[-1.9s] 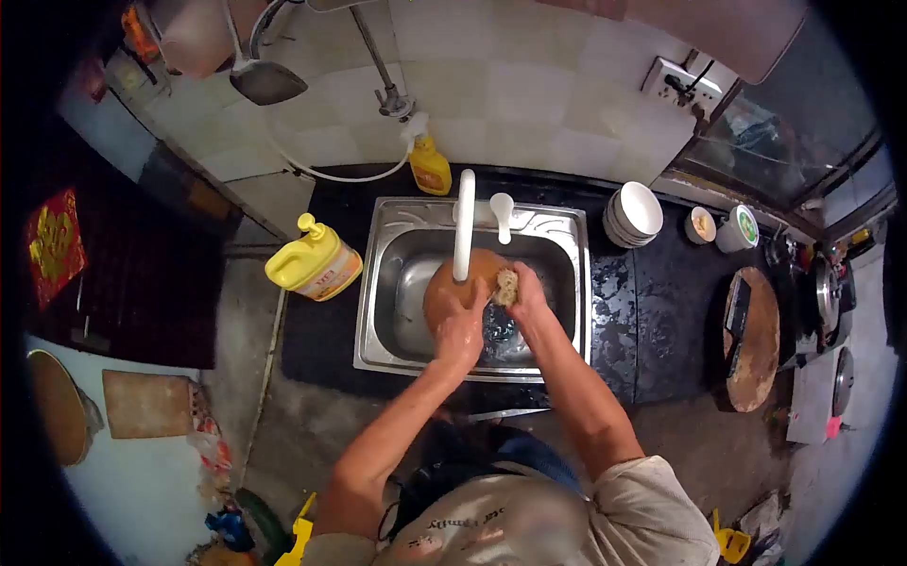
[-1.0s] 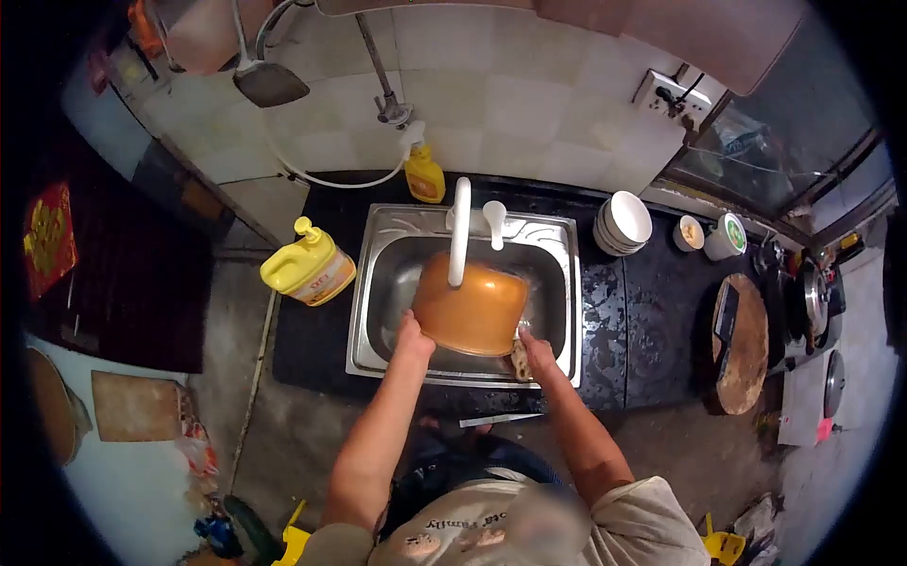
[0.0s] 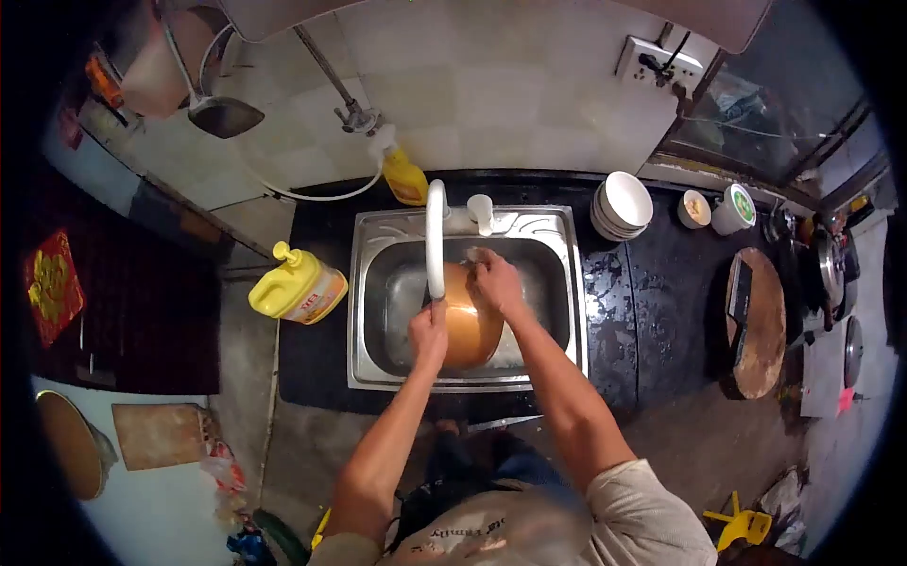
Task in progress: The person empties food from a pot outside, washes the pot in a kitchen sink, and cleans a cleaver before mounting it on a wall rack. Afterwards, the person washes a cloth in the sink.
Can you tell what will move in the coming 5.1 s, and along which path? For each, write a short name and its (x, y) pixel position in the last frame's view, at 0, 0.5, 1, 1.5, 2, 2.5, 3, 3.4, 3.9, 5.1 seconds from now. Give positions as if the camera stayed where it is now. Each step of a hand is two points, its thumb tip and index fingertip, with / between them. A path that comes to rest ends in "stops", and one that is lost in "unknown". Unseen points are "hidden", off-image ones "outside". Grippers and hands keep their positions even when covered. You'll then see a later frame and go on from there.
copper-colored pot with black interior: (466, 317) (444, 322) (424, 307) (455, 313) (432, 311) (433, 292) (429, 299) (449, 308) (451, 313) (470, 325)
tan loofah sponge: (475, 259) (458, 254) (459, 269) (481, 301) (499, 325) (475, 314) (475, 288) (494, 277) hidden (469, 373)
left hand: (438, 302)/(441, 310) (402, 311)/(416, 315) (387, 300)/(403, 301) (418, 297)/(419, 312) (375, 304)/(393, 302) (379, 300)/(396, 292) (385, 291)/(399, 289) (432, 309)/(432, 309) (449, 371)/(436, 364) (429, 351)/(420, 321)
right hand: (476, 272)/(476, 255) (465, 257)/(464, 245) (469, 300)/(468, 278) (438, 287)/(433, 262) (493, 298)/(479, 296) (447, 345)/(461, 316) (477, 292)/(474, 275) (478, 278)/(483, 275) (495, 331)/(494, 317) (447, 364)/(442, 359)

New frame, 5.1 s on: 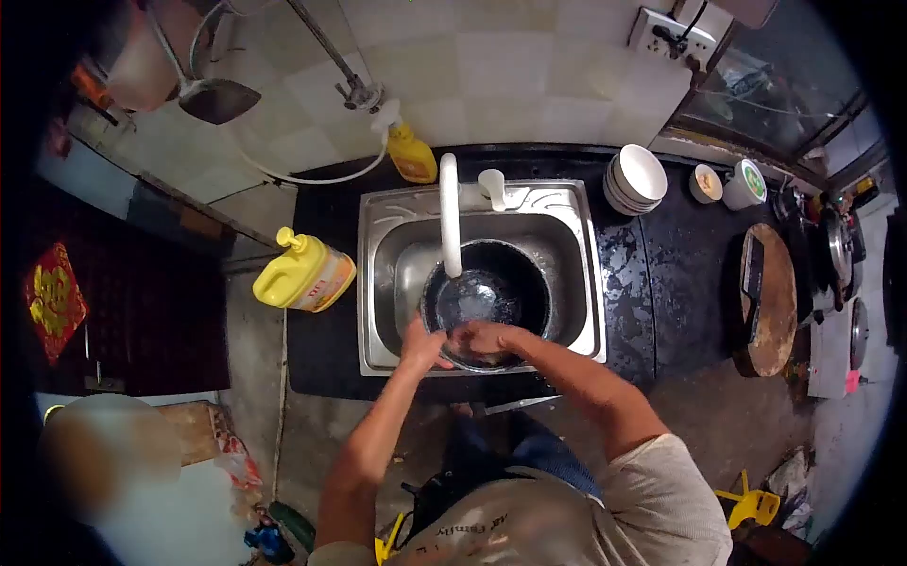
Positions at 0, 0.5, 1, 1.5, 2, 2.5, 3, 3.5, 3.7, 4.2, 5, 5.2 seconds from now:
tan loofah sponge: (485, 354) (473, 342) (462, 330) (476, 301) (490, 272) (489, 314) (487, 352) (492, 306) (492, 306) (501, 309) (463, 322) (409, 262)
left hand: (445, 333)/(434, 302) (455, 329)/(439, 288) (456, 332)/(443, 295) (457, 332)/(437, 291) (457, 336)/(441, 294) (453, 342)/(435, 302) (462, 337)/(446, 299) (444, 349)/(433, 320) (436, 337)/(419, 308) (516, 337)/(508, 309) (448, 319)/(455, 317) (397, 262)/(400, 264)
right hand: (463, 346)/(457, 341) (507, 337)/(505, 334) (461, 323)/(457, 305) (514, 315)/(514, 308) (504, 260)/(494, 254) (505, 315)/(505, 308) (470, 336)/(469, 334) (529, 302)/(534, 277) (535, 315)/(531, 286) (539, 322)/(540, 276) stops

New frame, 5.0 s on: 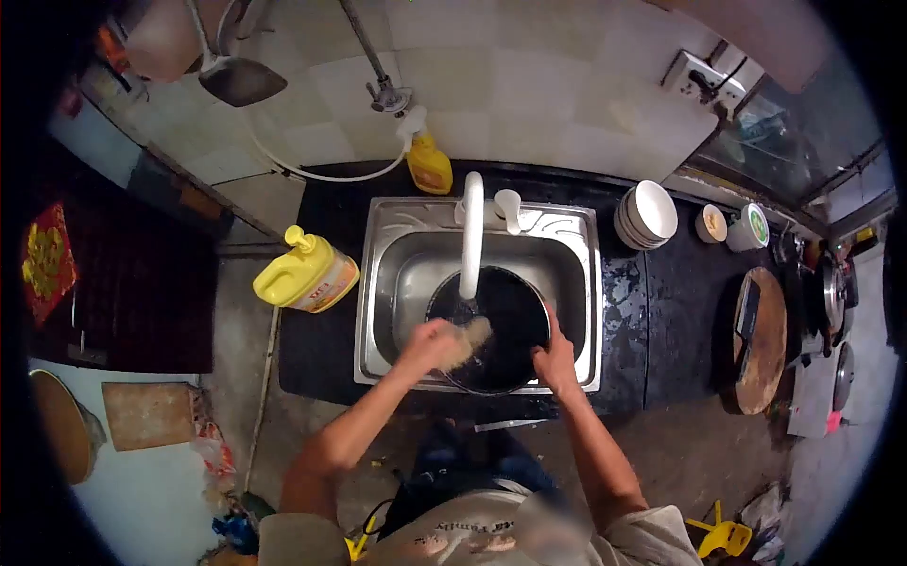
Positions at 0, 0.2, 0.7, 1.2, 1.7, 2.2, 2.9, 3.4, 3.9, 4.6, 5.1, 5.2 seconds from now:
copper-colored pot with black interior: (489, 330) (486, 328) (473, 325) (467, 306) (427, 287) (424, 309) (441, 341) (465, 371) (651, 361) (740, 302) (783, 328) (778, 333)
tan loofah sponge: (466, 341) (417, 274) (408, 217) stops
left hand: (453, 337)/(459, 335) (406, 274)/(408, 275) (431, 328)/(427, 330) (428, 333)/(438, 288) (392, 324)/(417, 283) (383, 350)/(401, 306) (404, 400)/(418, 377) (422, 449)/(417, 428) (635, 369)/(641, 351) (746, 320)/(745, 313) (784, 322)/(786, 321) (777, 321)/(779, 322)
right hand: (541, 349)/(549, 302) (538, 351)/(549, 304) (522, 354)/(530, 321) (489, 331)/(489, 340) (486, 318)/(484, 272) (502, 296)/(495, 261) (493, 338)/(479, 331) (530, 365)/(517, 359) (730, 353)/(719, 332) (775, 408)/(782, 408) (780, 383)/(786, 377) (780, 401)/(785, 399)

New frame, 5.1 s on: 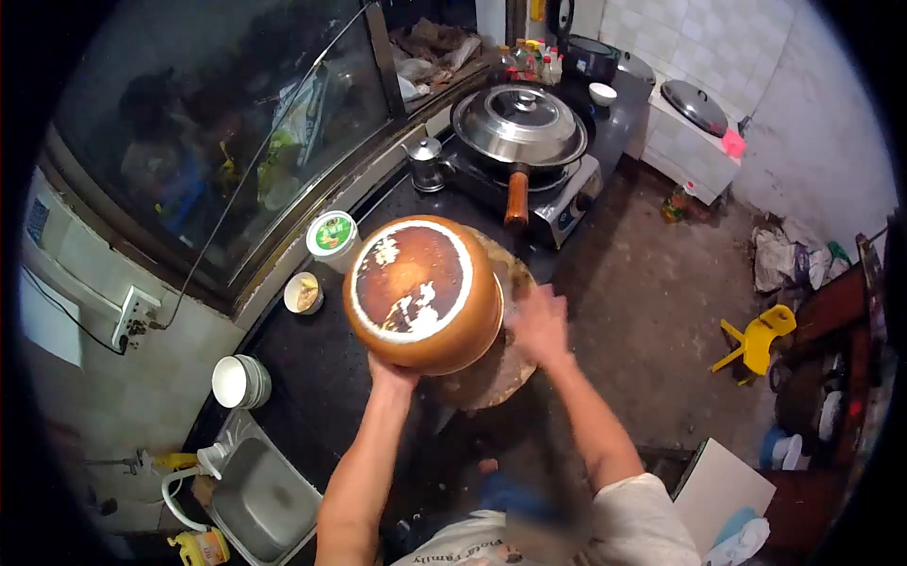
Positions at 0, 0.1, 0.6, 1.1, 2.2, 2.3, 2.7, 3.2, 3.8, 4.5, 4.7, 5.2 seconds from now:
copper-colored pot with black interior: (422, 296) (435, 297) (479, 287) (462, 296) stops
black-handled cleaver: (394, 328) (394, 328) (394, 328) (378, 333) (253, 562) (250, 557) (243, 525) (240, 515) (247, 506) (240, 506) (246, 511) (235, 534)
left hand: (377, 320)/(397, 302) (384, 318)/(405, 302) (421, 332)/(420, 327) (407, 379)/(378, 366) outside outside (235, 537)/(241, 540) (240, 535)/(240, 531) (232, 540)/(226, 535) (237, 534)/(233, 531) (244, 535)/(245, 535) (231, 547)/(238, 549)
right hand: (525, 314)/(531, 293) (575, 304)/(585, 289) (550, 277)/(536, 261) (536, 343)/(532, 330) (246, 513)/(245, 511) (231, 493)/(234, 493) (220, 506)/(220, 503) (229, 493)/(232, 481) (246, 488)/(247, 488) (231, 531)/(228, 524) (228, 503)/(221, 494) (232, 496)/(206, 483)

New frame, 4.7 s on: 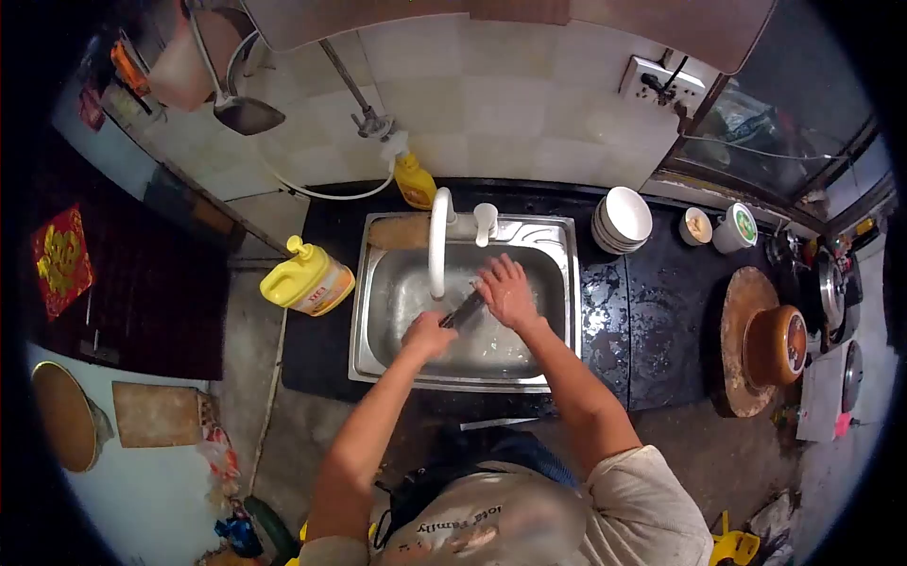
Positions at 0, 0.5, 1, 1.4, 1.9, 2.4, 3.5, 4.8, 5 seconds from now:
black-handled cleaver: (469, 307) (418, 315) (361, 328) (213, 352) (187, 323) (158, 247) hidden hidden hidden
left hand: (451, 331)/(445, 330) (416, 330)/(418, 339) (344, 373)/(341, 366) (213, 377)/(218, 377) (194, 328)/(207, 328) (177, 272)/(165, 253) unknown
right hand: (482, 287)/(484, 271) (485, 284)/(481, 245) (451, 325)/(450, 312) (298, 354)/(294, 342) (221, 373)/(184, 346) (127, 259)/(133, 237) unknown

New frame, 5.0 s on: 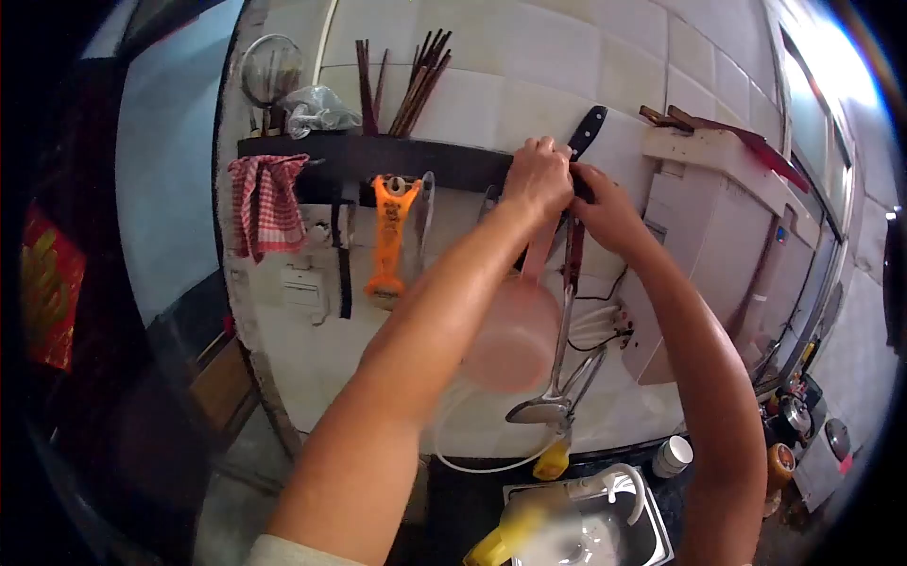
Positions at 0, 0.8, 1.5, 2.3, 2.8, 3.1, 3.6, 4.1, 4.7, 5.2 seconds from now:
silver mesh scouring cloth: (319, 110) (319, 110) (302, 87) (198, 150) (242, 161) (246, 182) (264, 207) (204, 316) hidden hidden
red checkered cloth: (268, 204) (268, 204) (268, 204) (268, 204) (245, 207) (314, 181) (382, 425) outside outside (561, 554)
left hand: (564, 166)/(564, 155) (325, 339)/(320, 321) (273, 81)/(269, 80) (196, 125)/(181, 124) (250, 146)/(257, 150) (259, 147)/(254, 162) (292, 153)/(284, 157) (419, 539)/(458, 517) outside (524, 537)/(535, 520)
right hand: (576, 196)/(571, 169) (468, 532)/(459, 523) (325, 242)/(335, 222) (189, 267)/(197, 254) (258, 191)/(263, 197) (347, 150)/(344, 140) (438, 410)/(403, 380) outside outside (539, 548)/(550, 536)

